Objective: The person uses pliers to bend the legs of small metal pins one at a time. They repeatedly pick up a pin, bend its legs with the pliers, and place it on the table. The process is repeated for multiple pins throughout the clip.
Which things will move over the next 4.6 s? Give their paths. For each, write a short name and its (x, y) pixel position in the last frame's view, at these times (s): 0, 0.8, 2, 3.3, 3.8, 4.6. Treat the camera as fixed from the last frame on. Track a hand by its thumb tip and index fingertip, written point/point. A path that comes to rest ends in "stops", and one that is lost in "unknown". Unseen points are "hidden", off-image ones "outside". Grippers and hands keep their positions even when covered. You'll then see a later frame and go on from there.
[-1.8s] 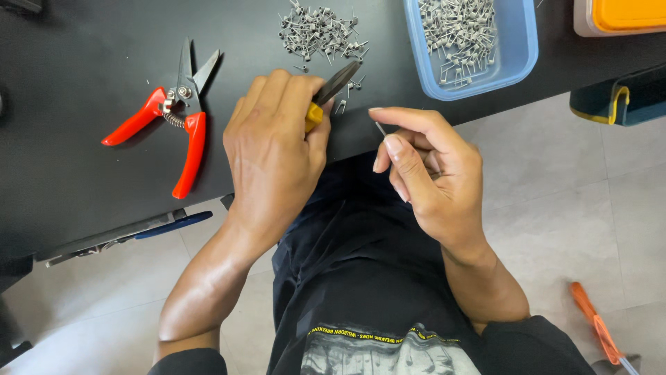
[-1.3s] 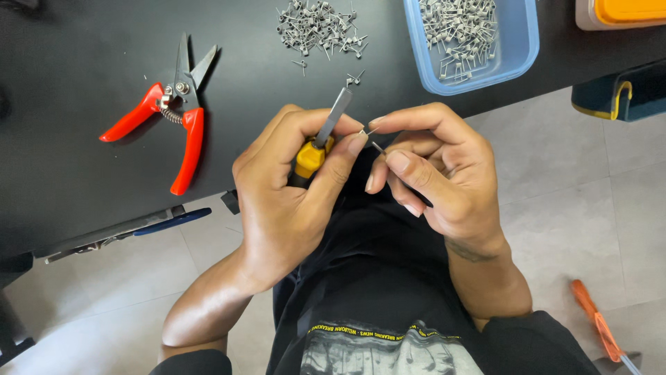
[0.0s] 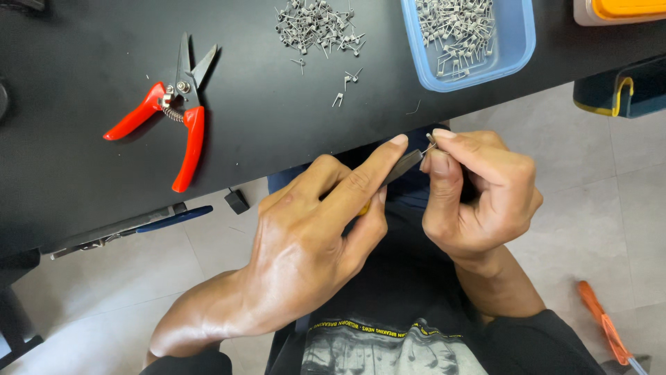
yellow-handled pliers: (379, 187) (370, 188) (389, 184) (374, 192) (373, 165) (384, 188)
black-handled metal rod tool: (456, 179) (459, 184) (472, 175) (423, 171) (460, 163) (462, 190)
small two-legged metal pin: (430, 147) (451, 148) (452, 151) hidden hidden hidden
small two-legged metal pin: (339, 98) (339, 98) (339, 98) (394, 139) (425, 134) (445, 160)
left hand: (374, 182)/(394, 144) (374, 182)/(398, 152) (376, 169)/(405, 137) (364, 164)/(383, 148) (369, 165)/(389, 124) (382, 180)/(410, 147)
right hand: (441, 153)/(452, 140) (472, 161)/(467, 150) (461, 153)/(478, 150) (410, 144)/(394, 133) (430, 141)/(439, 129) (458, 161)/(454, 162)

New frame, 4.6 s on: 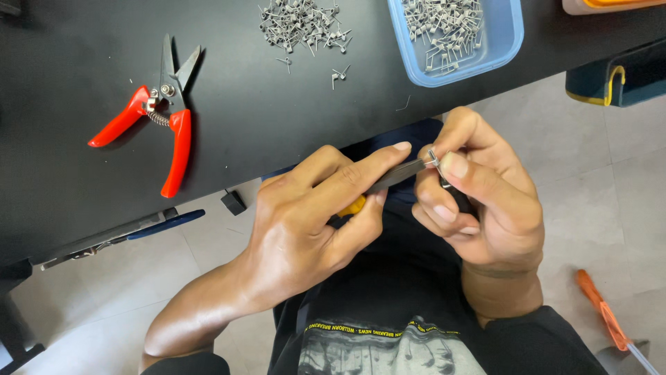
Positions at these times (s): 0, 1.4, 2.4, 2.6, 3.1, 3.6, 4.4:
yellow-handled pliers: (373, 191) (375, 181) (326, 84) (349, 141) (362, 175) (363, 173) (370, 193)
black-handled metal rod tool: (452, 191) (451, 177) (438, 126) (407, 159) (422, 167) (449, 166) (455, 193)
small two-legged metal pin: (433, 161) (444, 153) hidden hidden hidden hidden hidden
small two-legged metal pin: (334, 77) (334, 77) (365, 106) (372, 112) (396, 135) (415, 135) (436, 164)
left hand: (372, 183)/(397, 149) (363, 169)/(396, 139) (326, 81)/(323, 80) (334, 109)/(359, 110) (356, 140)/(379, 128) (360, 171)/(378, 127) (371, 186)/(395, 150)
right hand: (447, 162)/(442, 163) (460, 143)/(458, 150) (429, 111)/(419, 81) (399, 129)/(370, 109) (408, 144)/(399, 134) (424, 143)/(431, 127) (450, 163)/(444, 164)

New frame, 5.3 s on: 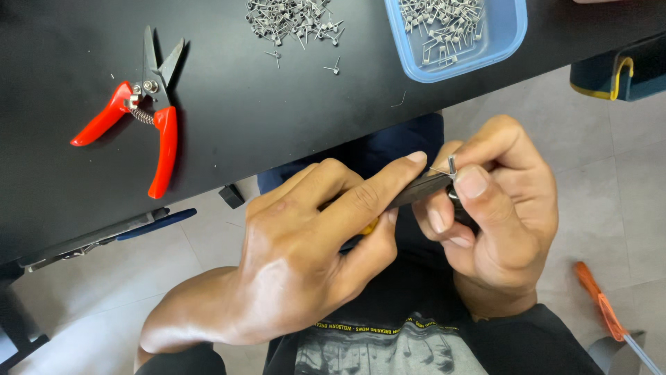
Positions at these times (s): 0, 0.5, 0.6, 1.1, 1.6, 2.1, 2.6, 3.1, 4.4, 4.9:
yellow-handled pliers: (389, 206) (377, 192) (376, 188) (358, 176) (335, 92) (391, 209) (363, 172) (382, 187) (397, 196) (388, 190)
black-handled metal rod tool: (458, 201) (453, 187) (454, 174) (469, 160) (435, 139) (442, 186) (476, 164) (473, 178) (469, 197) (475, 189)
small two-legged metal pin: (447, 173) (447, 161) (446, 154) (466, 138) hidden hidden hidden hidden hidden hidden
small two-legged metal pin: (335, 70) (335, 70) (335, 70) (335, 70) (366, 81) (411, 154) (436, 133) (441, 141) (456, 165) (463, 161)
left hand: (384, 191)/(412, 160) (366, 175)/(398, 144) (366, 175)/(393, 143) (354, 167)/(380, 130) (358, 81)/(352, 83) (403, 157)/(402, 150) (370, 164)/(395, 120) (380, 183)/(401, 137) (387, 179)/(424, 148) (379, 173)/(415, 143)
right hand: (464, 174)/(460, 174) (462, 153)/(458, 156) (456, 152)/(466, 149) (479, 137)/(481, 144) (435, 117)/(415, 93) (427, 156)/(393, 147) (440, 136)/(455, 127) (451, 152)/(466, 139) (476, 170)/(473, 165) (483, 150)/(474, 157)

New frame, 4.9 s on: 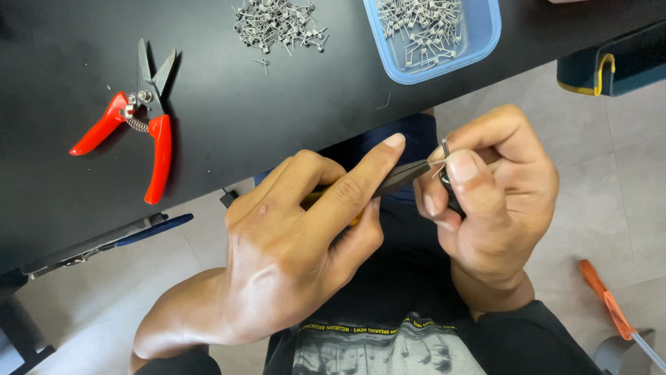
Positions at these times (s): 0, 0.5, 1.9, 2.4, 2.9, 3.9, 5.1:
yellow-handled pliers: (368, 193) (361, 194) (148, 159) (354, 225) (428, 203) hidden (255, 77)
black-handled metal rod tool: (451, 190) (458, 186) (512, 181) (537, 192) (530, 190) (517, 185) (468, 150)
red-handled snips: (139, 109) (139, 109) (182, 130) (374, 187) (511, 197) (447, 198) (79, 123)
small two-legged metal pin: (441, 162) (447, 162) (533, 144) (577, 164) (575, 161) (569, 155) hidden
left hand: (361, 177)/(390, 146) (358, 180)/(387, 149) (194, 155)/(150, 137) (344, 235)/(367, 174) (506, 253)/(482, 169) (447, 256)/(422, 168) (254, 97)/(255, 43)
right hand: (456, 152)/(450, 158) (463, 156)/(466, 161) (546, 162)/(541, 159) (589, 176)/(574, 171) (577, 168)/(558, 160) (586, 164)/(552, 158) (471, 116)/(468, 51)

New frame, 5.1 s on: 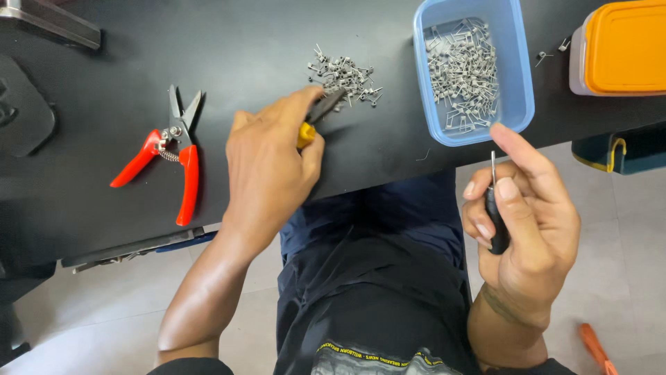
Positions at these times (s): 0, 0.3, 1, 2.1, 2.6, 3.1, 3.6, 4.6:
yellow-handled pliers: (312, 123) (287, 154) (281, 158) (300, 177) (349, 246) (357, 207) (374, 228) (380, 228)
black-handled metal rod tool: (496, 210) (526, 212) (586, 147) (388, 197) (403, 225) (445, 207) (446, 222) (449, 235)
small two-legged metal pin: hidden hidden hidden (336, 164) (378, 194) (411, 178) (420, 195) (443, 208)
left hand: (307, 138)/(319, 96) (289, 159)/(305, 129) (295, 152)/(307, 136) (328, 165)/(323, 163) (365, 205)/(362, 190) (361, 211)/(373, 176) (375, 226)/(389, 191) (368, 220)/(403, 204)
right hand: (502, 184)/(500, 130) (538, 184)/(536, 144) (552, 102)/(554, 99) (380, 187)/(359, 157) (387, 197)/(360, 181) (418, 182)/(419, 172) (429, 202)/(436, 189) (461, 220)/(461, 211)

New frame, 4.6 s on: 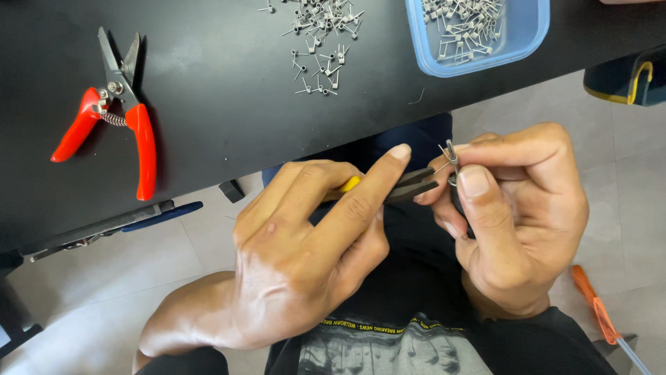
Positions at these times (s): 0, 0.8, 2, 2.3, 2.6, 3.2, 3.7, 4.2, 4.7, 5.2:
yellow-handled pliers: (373, 189) (380, 193) (288, 68) (280, 94) (267, 120) (302, 139) (367, 172) (368, 196) (361, 187) (393, 188)
black-handled metal rod tool: (458, 192) (467, 196) (455, 127) (392, 144) (373, 148) (414, 159) (464, 164) (446, 184) (462, 176) (462, 188)
small two-legged metal pin: (450, 159) (456, 173) hidden hidden hidden hidden hidden hidden hidden hidden
small two-legged metal pin: hidden hidden hidden hidden (322, 104) (359, 135) (423, 132) (432, 154) (452, 144) (453, 159)
left hand: (358, 180)/(399, 156) (361, 180)/(407, 158) (275, 90)/(291, 52) (281, 92)/(282, 85) (307, 118)/(307, 118) (336, 140)/(339, 137) (361, 169)/(386, 123) (373, 191)/(397, 149) (367, 184)/(388, 143) (382, 174)/(419, 146)
right hand: (472, 172)/(473, 161) (470, 157)/(452, 170) (452, 109)/(443, 84) (384, 128)/(365, 106) (360, 128)/(340, 88) (375, 141)/(370, 124) (432, 139)/(440, 122) (449, 157)/(447, 149) (479, 162)/(464, 142) (468, 161)/(466, 158)

